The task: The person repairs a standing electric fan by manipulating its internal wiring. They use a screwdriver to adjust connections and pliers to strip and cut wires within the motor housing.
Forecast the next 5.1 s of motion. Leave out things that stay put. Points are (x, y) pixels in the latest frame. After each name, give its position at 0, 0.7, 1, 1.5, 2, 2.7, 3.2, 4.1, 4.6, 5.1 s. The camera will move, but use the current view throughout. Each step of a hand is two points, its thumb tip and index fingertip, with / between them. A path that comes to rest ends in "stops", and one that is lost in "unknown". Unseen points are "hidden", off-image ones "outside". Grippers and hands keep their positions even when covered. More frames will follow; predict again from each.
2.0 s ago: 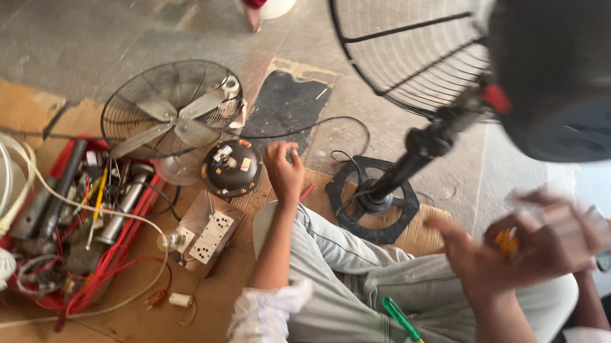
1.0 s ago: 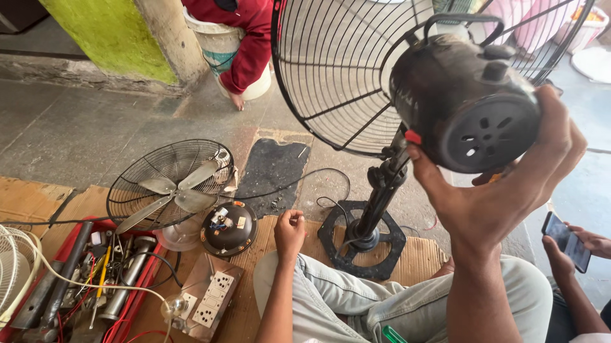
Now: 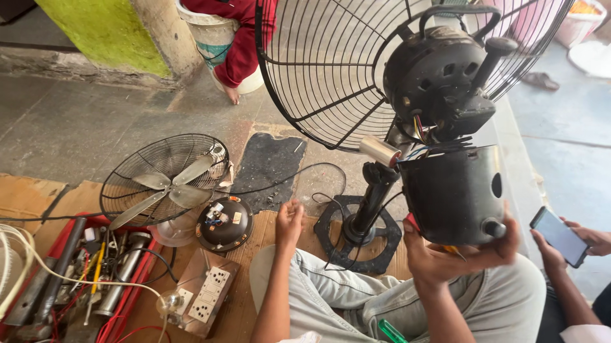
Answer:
black pedestal fan: (412, 129) (412, 129) (412, 129) (412, 129) (412, 129) (412, 129) (412, 129) (412, 129) (424, 119) (428, 119)
black rear motor cover: (453, 195) (406, 191) (410, 191) (404, 194) (424, 186) stops
small amber screwdriver: (452, 250) (417, 252) (445, 238) (454, 242) (430, 237) (427, 250) (424, 247) (530, 162) (511, 176) (511, 178)
left hand: (306, 207)/(305, 208) (285, 201)/(290, 200) (279, 202)/(282, 200) (275, 204)/(277, 202) (278, 203)/(279, 200) (296, 200)/(295, 198) (294, 202)/(294, 199) (290, 202)/(289, 201) stops
right hand: (408, 218)/(516, 227) (396, 228)/(425, 217) (421, 222)/(466, 191) (422, 229)/(455, 211) (428, 208)/(430, 207) (443, 204)/(431, 199) (434, 204)/(427, 203) (463, 149)/(515, 113) (455, 135)/(490, 102) (453, 129)/(496, 101)

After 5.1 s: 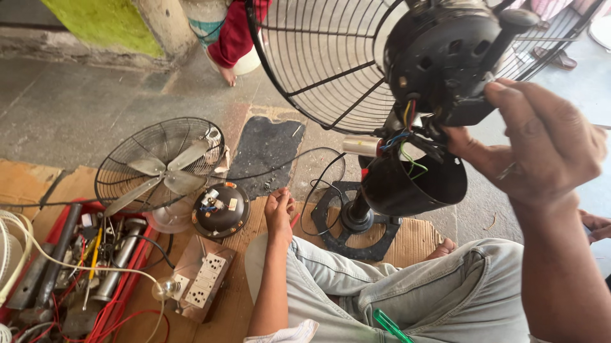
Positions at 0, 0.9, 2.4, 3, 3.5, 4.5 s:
black pedestal fan: (420, 107) (408, 118) stops
black rear motor cover: (413, 179) (413, 179) (413, 179) (413, 179) (404, 178) (393, 124)
small amber screwdriver: (507, 171) hidden (416, 211) (416, 211) (427, 227) hidden
left hand: (286, 192)/(286, 190) (282, 195)/(281, 194) (283, 195)/(282, 193) (282, 194)/(281, 192) (274, 194)/(270, 191) (420, 141)/(412, 52)
right hand: (446, 119)/(493, 86) (418, 199)/(419, 195) (399, 210)/(403, 204) (404, 209)/(406, 203) (415, 192)/(414, 175) (319, 222)/(316, 191)

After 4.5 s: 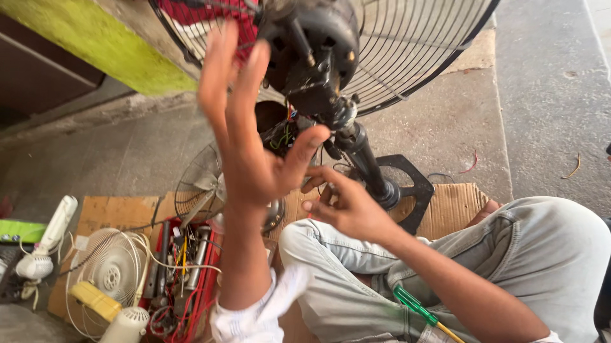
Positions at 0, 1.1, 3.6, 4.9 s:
black pedestal fan: (334, 110) (338, 102) hidden (343, 154)
left hand: (324, 132)/(264, 65) (364, 100)/(332, 65) unknown
right hand: (307, 210)/(304, 182) (364, 149)/(356, 135) (374, 129)/(362, 133) (426, 194)/(425, 185)

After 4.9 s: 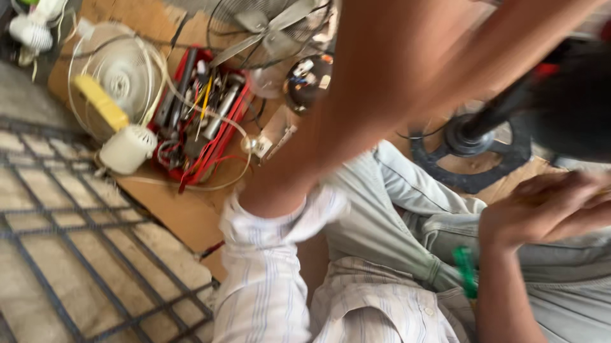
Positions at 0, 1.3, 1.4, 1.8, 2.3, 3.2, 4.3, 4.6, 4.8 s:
black pedestal fan: (539, 71) outside outside outside outside outside outside outside outside
small amber screwdriver: hidden (295, 189) (296, 191) (297, 200) (298, 211) stops
long screwdriver with green handle and yellow shaft: (469, 286) (543, 312) (592, 301) outside (596, 105) (558, 96) (544, 88) (540, 95) (529, 84)
left hand: (435, 30)/outside (296, 191)/(291, 181) (296, 178)/(290, 170) (397, 9)/outside outside outside unknown
right hand: (571, 170)/(576, 160) (587, 280)/outside outside outside (562, 169)/(558, 146) (525, 164)/(539, 144) (529, 143)/(523, 122) (530, 136)/(482, 147) (500, 133)/(487, 152)

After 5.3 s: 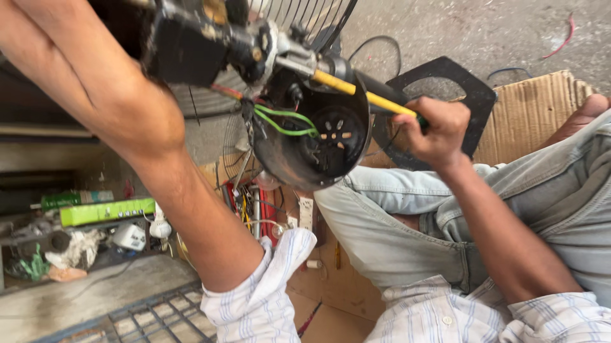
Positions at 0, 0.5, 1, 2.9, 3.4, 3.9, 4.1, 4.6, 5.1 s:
black pedestal fan: (286, 55) (293, 62) (287, 64) (226, 42) (206, 57) (186, 73) (186, 72) (173, 63) (185, 44)
long screwdriver with green handle and yellow shaft: (361, 93) (350, 111) (359, 105) (316, 102) (282, 103) (278, 109) (284, 109) (289, 107) (297, 79)
left hand: (41, 6)/(86, 12) (37, 16)/(84, 4) (40, 14)/outside (61, 31)/(76, 29) unknown
right hand: (393, 112)/(411, 113) (400, 144)/(397, 133) (427, 109)/(403, 115) (370, 129)/(361, 119) (344, 119)/(323, 133) (339, 121)/(329, 141) (340, 128)/(338, 138) (342, 129)/(342, 125) (373, 103)/(357, 89)

